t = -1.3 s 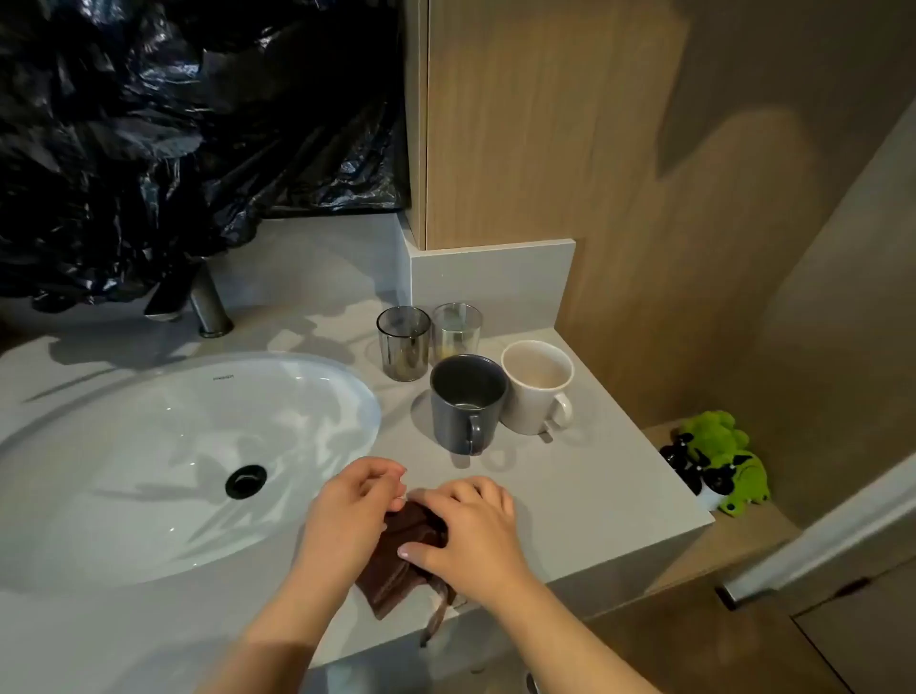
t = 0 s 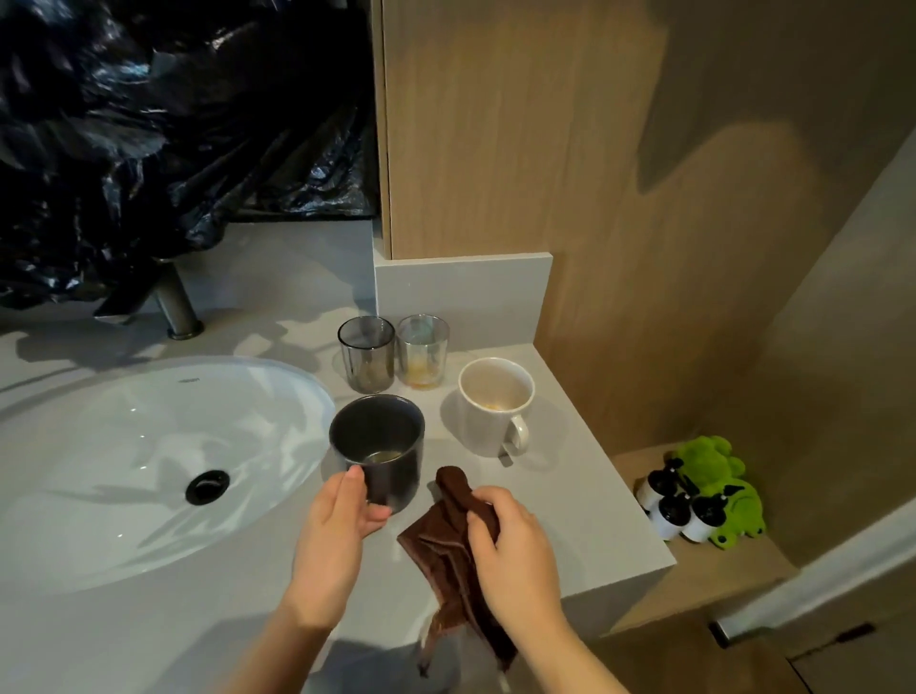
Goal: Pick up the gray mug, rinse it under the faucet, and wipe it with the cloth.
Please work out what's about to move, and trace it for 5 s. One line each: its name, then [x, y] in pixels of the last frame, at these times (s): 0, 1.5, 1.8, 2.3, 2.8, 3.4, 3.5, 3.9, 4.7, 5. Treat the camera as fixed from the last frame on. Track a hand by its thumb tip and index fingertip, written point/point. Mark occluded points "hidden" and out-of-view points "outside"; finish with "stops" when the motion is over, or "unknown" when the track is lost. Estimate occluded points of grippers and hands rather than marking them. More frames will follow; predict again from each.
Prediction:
dark gray mug: [378, 451] [40, 350] [54, 348] [56, 355] [109, 377] [115, 437] [116, 438] [120, 431] [121, 413] [132, 435]
brown cloth: [455, 565] [198, 317] [201, 307] [203, 298] [229, 373] [239, 440] [243, 454] [256, 476] stops
left hand: [348, 465]/[370, 497] [36, 356]/[33, 392] [43, 355]/[33, 393] [38, 367]/[30, 403] [106, 384]/[82, 411] [130, 436]/[119, 450] [137, 432]/[126, 454] [158, 430]/[151, 447] [141, 447]/[130, 457] [133, 416]/[129, 436]
right hand: [470, 502]/[466, 479] [188, 241]/[198, 273] [194, 248]/[194, 273] [189, 230]/[217, 259] [234, 304]/[228, 332] [242, 377]/[238, 410] [246, 391]/[244, 423] [264, 416]/[262, 438] stops

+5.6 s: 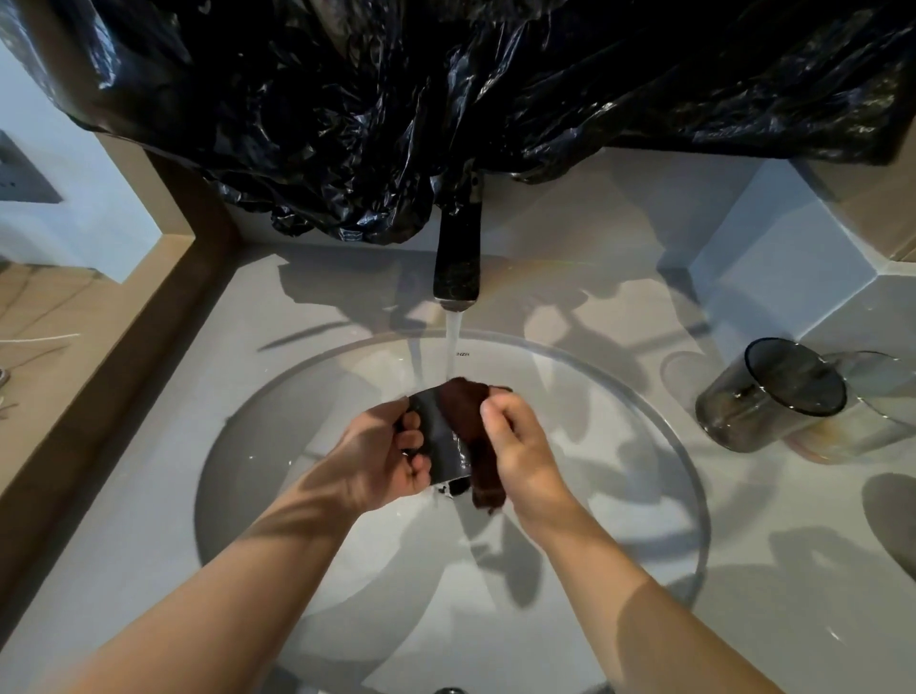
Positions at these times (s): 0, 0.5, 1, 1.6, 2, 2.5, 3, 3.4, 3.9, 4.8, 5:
dark gray mug: [441, 434] [444, 416] [454, 411] [455, 404] [436, 401] [423, 402] [437, 407] [441, 409] [431, 406] [430, 411] [441, 411]
brown cloth: [475, 436] [485, 434] [488, 453] [488, 423] [459, 429] [433, 430] [467, 437] [469, 437] [447, 451] [442, 433] [463, 440]
left hand: [411, 403]/[408, 425] [414, 385]/[405, 411] [422, 360]/[419, 383] [438, 351]/[449, 374] [419, 352]/[429, 381] [402, 354]/[420, 374] [415, 359]/[425, 383] [422, 357]/[427, 388] [419, 360]/[430, 386] [417, 363]/[431, 384] [433, 369]/[443, 393]
right hand: [475, 399]/[471, 417] [486, 362]/[455, 377] [494, 352]/[437, 378] [500, 347]/[503, 332] [464, 345]/[469, 323] [419, 385]/[439, 340] [473, 347]/[450, 361] [486, 358]/[463, 368] [441, 373]/[458, 355] [433, 378]/[463, 349] [466, 348]/[464, 358]

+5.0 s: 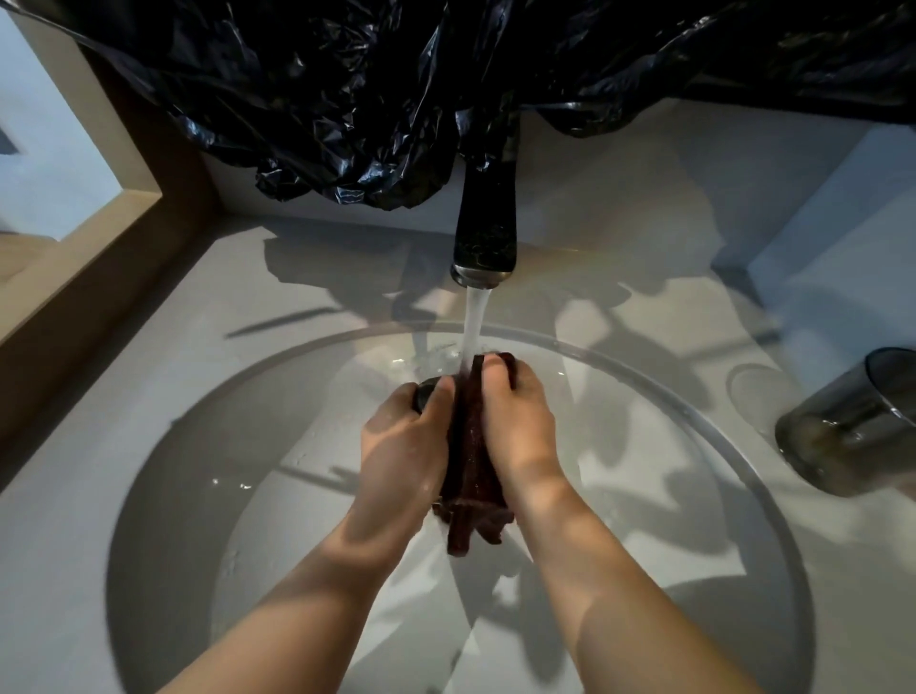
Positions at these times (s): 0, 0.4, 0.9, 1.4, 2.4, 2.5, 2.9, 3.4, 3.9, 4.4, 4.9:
dark gray mug: [449, 422] [432, 415] [456, 405] [434, 415] [442, 409] [441, 408] [436, 419] [427, 415] [420, 408] [418, 402] [454, 406]
brown cloth: [474, 461] [457, 453] [489, 464] [462, 464] [487, 453] [469, 475] [468, 466] [454, 461] [442, 458] [446, 470] [487, 491]
left hand: [441, 370]/[453, 399] [407, 356]/[425, 377] [408, 348]/[431, 369] [404, 328]/[428, 350] [429, 330]/[433, 359] [430, 329]/[441, 364] [441, 343]/[454, 367] [426, 340]/[445, 365] [415, 348]/[466, 372] [392, 337]/[459, 361] [418, 335]/[487, 372]
right hand: [483, 346]/[479, 360] [448, 359]/[470, 333] [511, 341]/[444, 379] [444, 350]/[463, 331] [496, 346]/[473, 364] [472, 348]/[464, 345] [452, 344]/[480, 332] [419, 380]/[476, 308] [419, 375]/[463, 309] [412, 375]/[427, 326] [489, 349]/[453, 369]

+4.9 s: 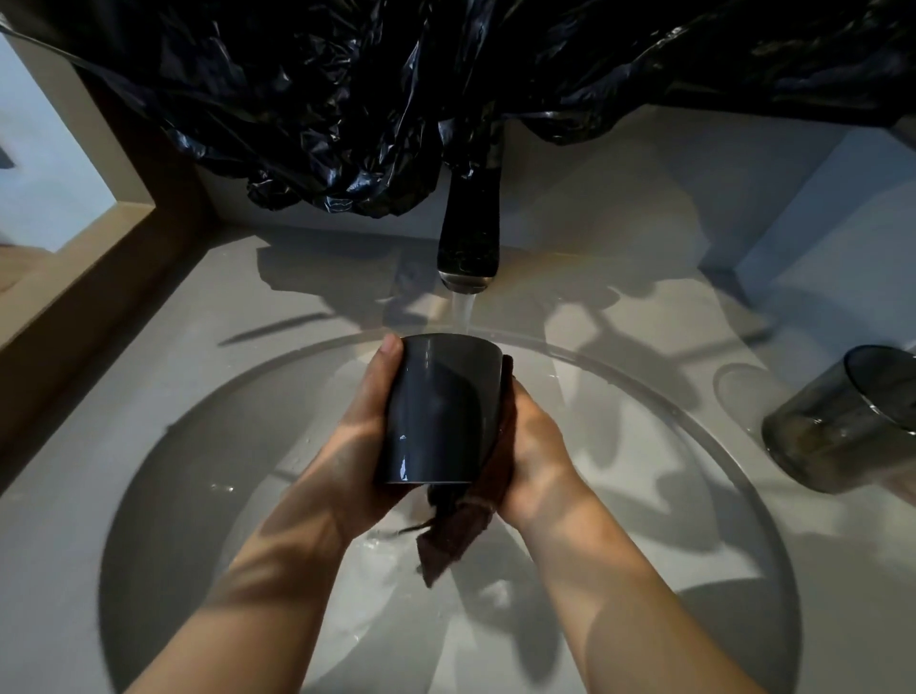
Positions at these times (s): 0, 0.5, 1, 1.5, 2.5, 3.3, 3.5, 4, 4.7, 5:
dark gray mug: [442, 409] [458, 417] [452, 421] [412, 404] [414, 407] [374, 388] [383, 383] [436, 371] [414, 413] [446, 403]
brown cloth: [479, 494] [497, 488] [500, 474] [474, 439] [480, 440] [408, 430] [423, 414] [489, 416] [464, 440] [489, 473]
left hand: [406, 340]/[475, 375] [499, 461]/[452, 364] [494, 450]/[441, 365] [442, 369]/[395, 342] [446, 366]/[390, 349] [372, 343]/[351, 364] [382, 335]/[370, 353] [446, 365]/[413, 353] [423, 404]/[437, 376] [432, 406]/[439, 360]
right hand: [479, 353]/[445, 373] [485, 373]/[464, 382] [489, 375]/[497, 367] [471, 354]/[485, 328] [467, 362]/[460, 356] [419, 376]/[434, 340] [440, 373]/[473, 336] [473, 340]/[460, 339] [436, 371]/[450, 337] [480, 370]/[451, 402]

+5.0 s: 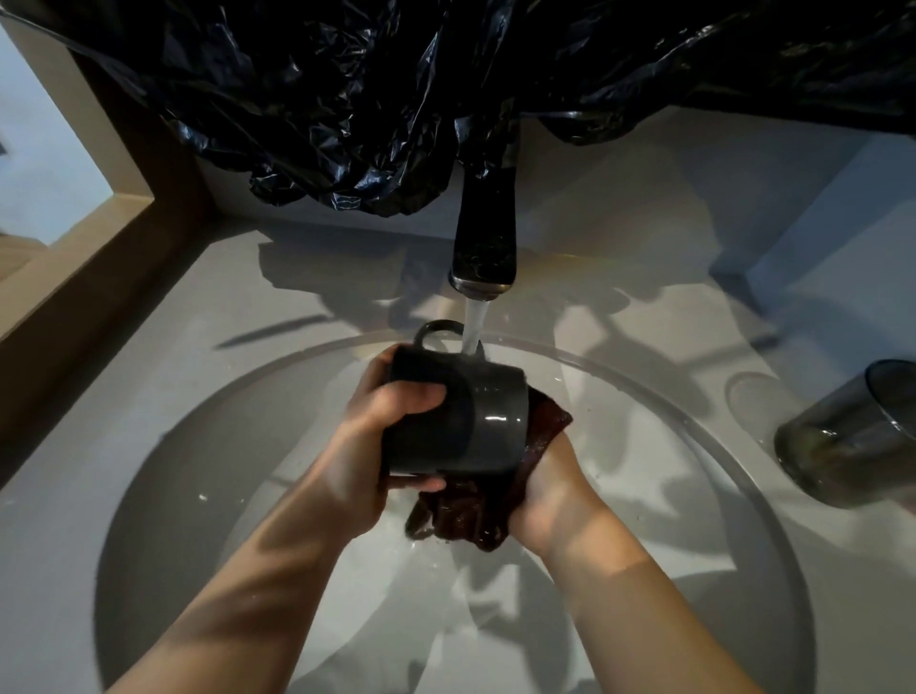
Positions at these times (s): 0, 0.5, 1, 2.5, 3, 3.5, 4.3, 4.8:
dark gray mug: [455, 412] [430, 419] [457, 416] [450, 460] [433, 408] [429, 462] [415, 430] [414, 432]
brown cloth: [498, 484] [481, 464] [500, 460] [511, 444] [533, 421] [513, 446] [494, 405] [483, 406]
left hand: [443, 417]/[447, 366] [447, 438]/[446, 360] [455, 419]/[450, 361] [446, 454]/[443, 348] [461, 416]/[440, 363] [446, 452]/[449, 391] [410, 370]/[427, 411] [413, 372]/[425, 418]
right hand: [489, 376]/[459, 410] [476, 366]/[460, 340] [513, 381]/[478, 384] [484, 370]/[477, 371] [572, 331]/[532, 356] [452, 407]/[456, 429] [406, 477]/[402, 389] [419, 510]/[406, 404]

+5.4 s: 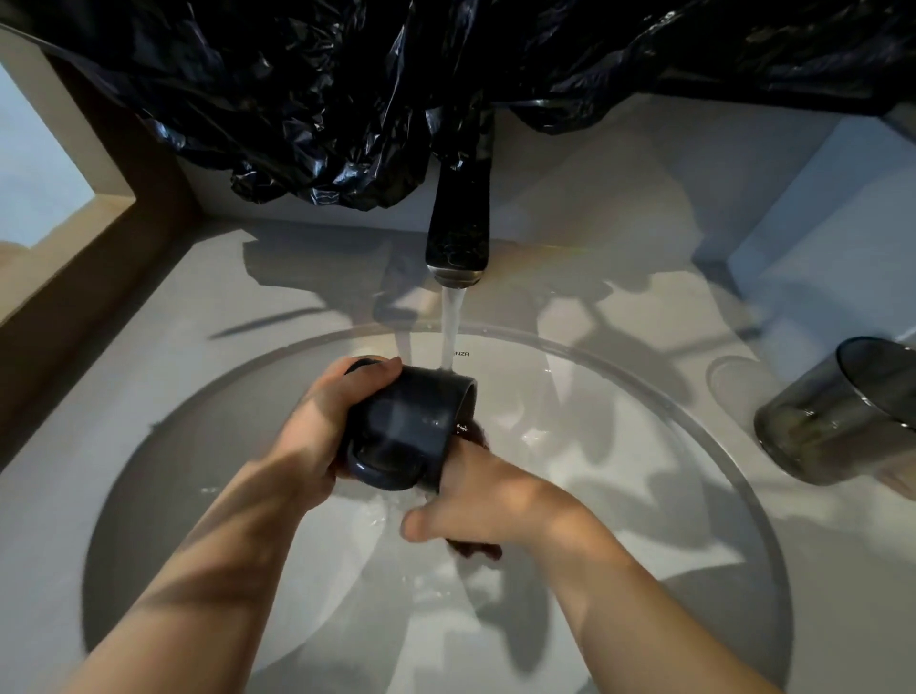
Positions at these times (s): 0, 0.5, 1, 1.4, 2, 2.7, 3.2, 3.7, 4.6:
dark gray mug: [408, 425] [410, 406] [422, 413] [429, 402] [429, 401] [429, 422] [422, 413] [394, 394] [458, 405]
brown cloth: [472, 494] [444, 511] [446, 524] [473, 503] [482, 507] [464, 529] [499, 494] [462, 400] [511, 465]
left hand: [400, 367]/[407, 366] [401, 366]/[395, 339] [426, 358]/[418, 352] [413, 345]/[436, 356] [404, 339]/[426, 355] [399, 345]/[407, 355] [386, 348]/[414, 371] [365, 351]/[401, 378] [447, 378]/[444, 339]
right hand: [394, 518]/[379, 454] [408, 472]/[385, 405] [386, 470]/[384, 442] [421, 456]/[407, 424] [419, 463]/[401, 433] [418, 502]/[391, 432] [419, 415]/[416, 395] [405, 456]/[397, 382] [454, 365]/[440, 363]

